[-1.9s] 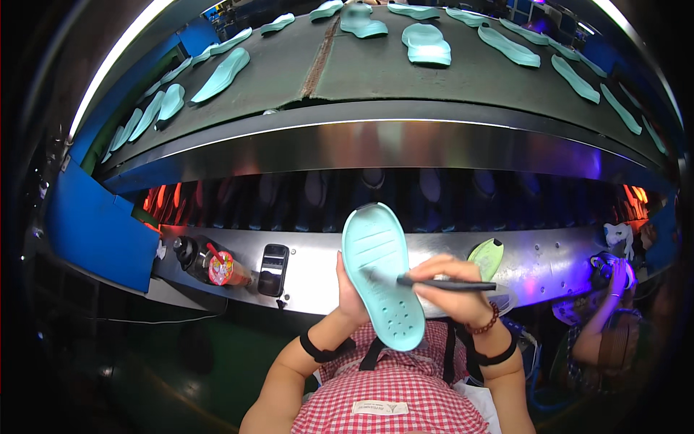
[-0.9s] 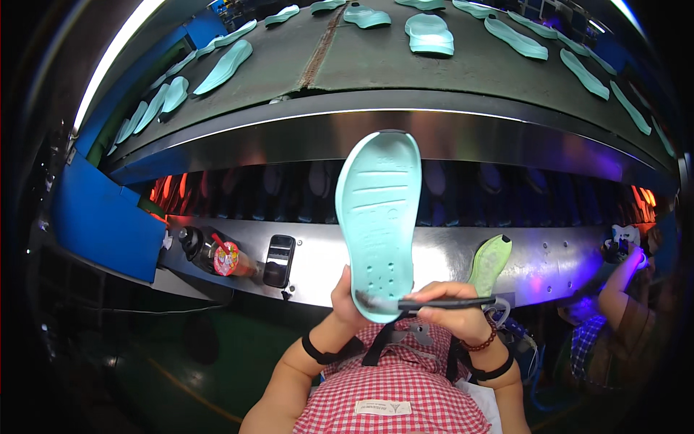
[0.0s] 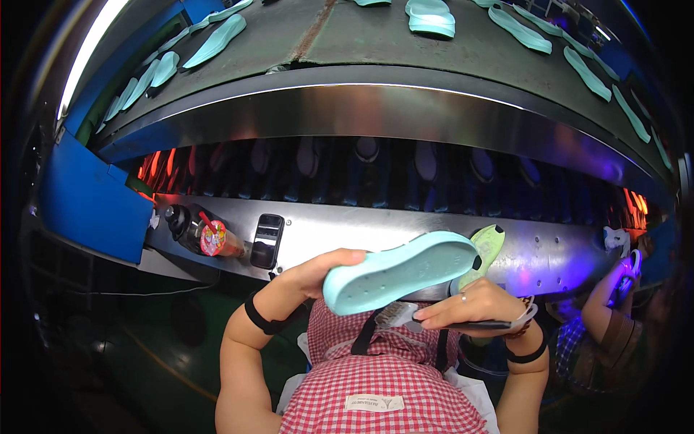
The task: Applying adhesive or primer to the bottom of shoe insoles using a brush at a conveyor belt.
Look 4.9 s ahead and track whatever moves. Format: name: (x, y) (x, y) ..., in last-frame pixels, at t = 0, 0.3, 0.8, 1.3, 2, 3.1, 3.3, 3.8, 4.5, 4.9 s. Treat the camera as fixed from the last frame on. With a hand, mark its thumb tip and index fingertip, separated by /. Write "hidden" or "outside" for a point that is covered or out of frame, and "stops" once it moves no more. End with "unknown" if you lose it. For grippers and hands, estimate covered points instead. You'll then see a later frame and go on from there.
black-handled glue brush: (447, 322) (451, 312) (437, 281) (426, 308) (430, 286) (432, 304) (448, 313) (460, 311) (460, 249) (467, 262)
light blue shoe sole: (399, 272) (388, 268) (378, 256) (362, 251) (357, 219) (432, 240) (427, 259) (411, 270) (411, 243) (314, 76)
left hand: (365, 257)/(390, 262) (333, 254)/(362, 252) (341, 223)/(391, 221) (318, 228)/(373, 218) (301, 226)/(362, 203) (381, 235)/(411, 229) (396, 244)/(420, 242) (397, 260)/(407, 261) (382, 239)/(403, 239) (251, 86)/(314, 66)
right hand: (446, 323)/(430, 320) (449, 316)/(439, 308) (426, 287)/(425, 274) (414, 312)/(410, 301) (429, 297)/(422, 282) (428, 319)/(418, 307) (438, 325)/(424, 316) (461, 311)/(443, 310) (453, 239)/(454, 223) (470, 265)/(462, 254)

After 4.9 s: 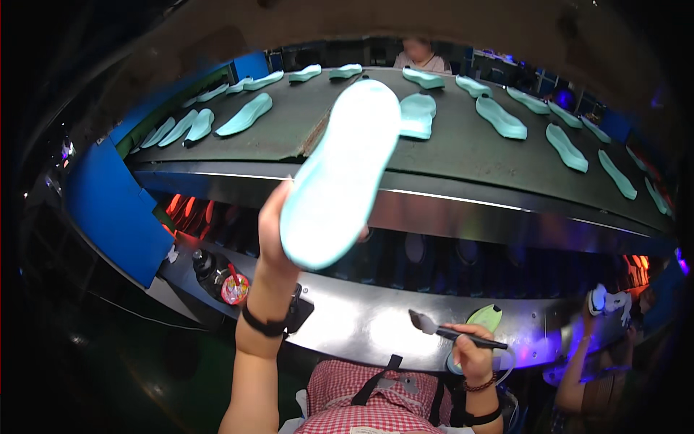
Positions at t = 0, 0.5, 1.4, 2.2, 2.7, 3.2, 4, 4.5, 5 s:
black-handled glue brush: (458, 335) (465, 321) (451, 322) (479, 330) (487, 340) (472, 346) (443, 346) (444, 334) (448, 324)
light blue shoe sole: (342, 174) (299, 101) (283, 112) stops
light blue shoe sole: (416, 115) (416, 115) (404, 129) (358, 211) (357, 333) (352, 337) (397, 326) (415, 329) (417, 330)
left hand: (292, 179)/(344, 168) (342, 91)/(336, 98) (405, 135)/(396, 126) (334, 245)/(351, 230) (353, 329)/(364, 329) (346, 336)/(361, 331) (370, 301)/(409, 308) (384, 298)/(426, 304) (390, 301)/(430, 301)
right hand: (460, 338)/(454, 329) (465, 321)/(461, 314) (452, 324)/(446, 319) (473, 333)/(475, 321) (482, 342)/(483, 333) (468, 347)/(470, 337) (436, 352)/(436, 341) (437, 338)/(437, 328) (444, 328)/(444, 317)

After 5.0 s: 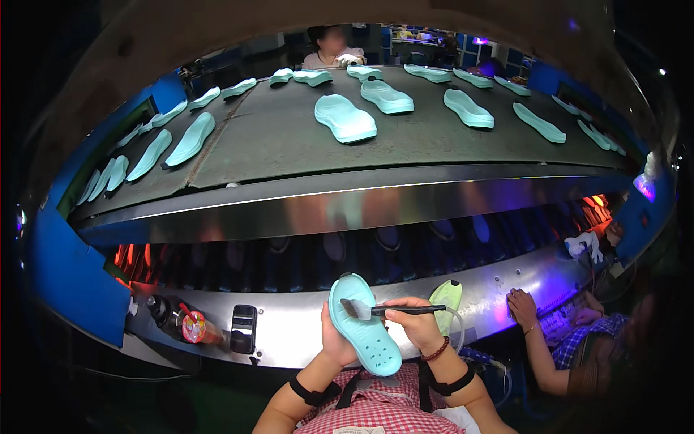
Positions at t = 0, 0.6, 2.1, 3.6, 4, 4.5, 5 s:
black-handled glue brush: (393, 310) (376, 327) (393, 347) (415, 347) (400, 327) (394, 330) (401, 336)
light blue shoe sole: (363, 324) (353, 312) (315, 301) (361, 322) (351, 323) (344, 319) (327, 297)
left hand: (326, 300)/(368, 292) (319, 299)/(355, 290) (258, 297)/(313, 271) (321, 322)/(348, 316) (317, 305)/(367, 300) (300, 306)/(350, 291) (288, 295)/(330, 274)
right hand: (389, 315)/(385, 305) (365, 327)/(363, 315) (387, 353)/(379, 341) (409, 357)/(400, 347) (392, 335)/(389, 323) (382, 342)/(379, 331) (397, 354)/(389, 343)

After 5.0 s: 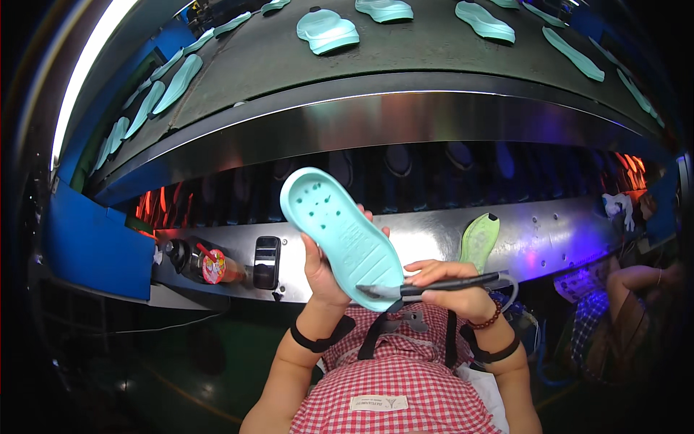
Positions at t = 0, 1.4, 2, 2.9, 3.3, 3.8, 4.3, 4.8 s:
black-handled glue brush: (428, 288) (437, 311) (456, 298) (468, 245) (466, 245) (477, 248) (471, 245) (429, 233)
light blue shoe sole: (343, 239) (416, 274) (399, 269) (257, 64) (256, 48) stops
light blue shoe sole: (327, 30) (327, 30) (327, 30) (327, 30) (340, 17) (454, 24) (406, 249) (425, 253)
left hand: (299, 236)/(349, 208) (392, 265)/(410, 266) (382, 262)/(396, 258) (225, 91)/(254, 82) (312, 63)/(297, 40) (255, 106)/(257, 92) (369, 231)/(408, 236) (383, 231)/(422, 226)
right hand: (423, 308)/(414, 294) (438, 318)/(420, 316) (454, 306)/(440, 298) (464, 248)/(455, 236) (466, 247)/(457, 237) (471, 252)/(467, 240) (465, 253)/(464, 237) (423, 239)/(424, 224)

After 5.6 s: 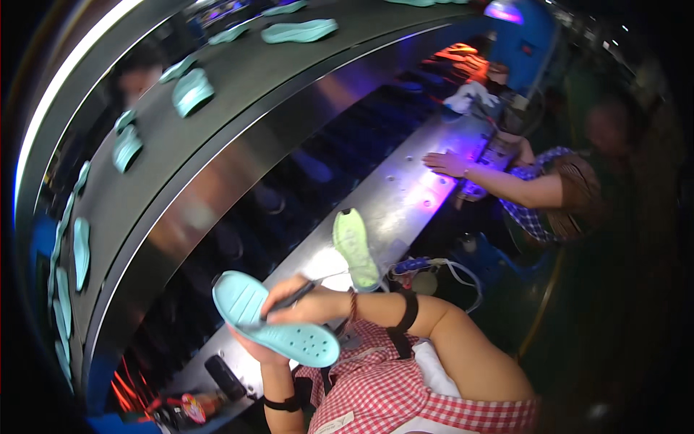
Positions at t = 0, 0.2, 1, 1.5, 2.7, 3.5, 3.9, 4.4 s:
light blue shoe sole: (274, 322) (277, 324) (284, 325) (286, 326) (289, 326) stops
left hand: (228, 326)/(247, 297) (226, 323)/(250, 292) (232, 323)/(258, 295) (236, 324)/(257, 298) (237, 324)/(261, 295) stops
right hand: (274, 323)/(265, 316) (275, 319)/(266, 311) (278, 313)/(274, 306) stops

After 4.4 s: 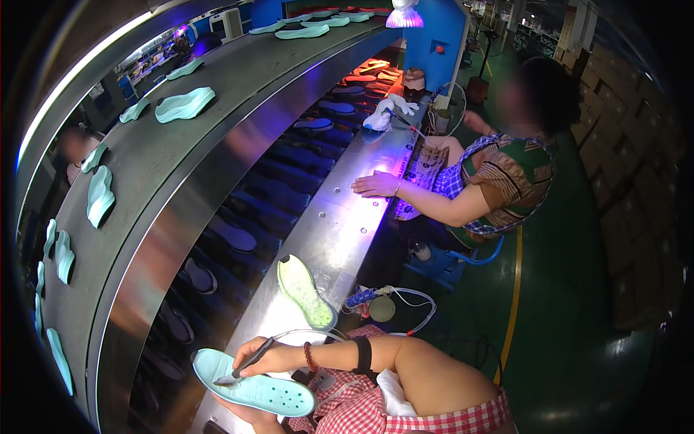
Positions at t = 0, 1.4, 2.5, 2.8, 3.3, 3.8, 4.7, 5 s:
black-handled glue brush: (246, 363) (251, 359) (254, 375) (264, 381) (272, 374) (278, 388) (296, 381) (292, 380)
light blue shoe sole: (253, 386) (256, 385) (221, 392) (205, 409) (189, 414) (216, 354) (236, 379) (235, 381)
left hand: (214, 393)/(228, 364) (214, 394)/(223, 364) (194, 418)/(204, 368) outside/(181, 388) outside/(163, 393) (211, 401)/(224, 368) (210, 402)/(234, 380) (207, 405)/(232, 381)
right hand: (245, 377)/(240, 372) (250, 374)/(241, 368) (259, 385)/(241, 382) (272, 393)/(254, 392) (282, 386)/(266, 382) (284, 399)/(269, 398) (304, 385)/(287, 394) (302, 384)/(283, 389)

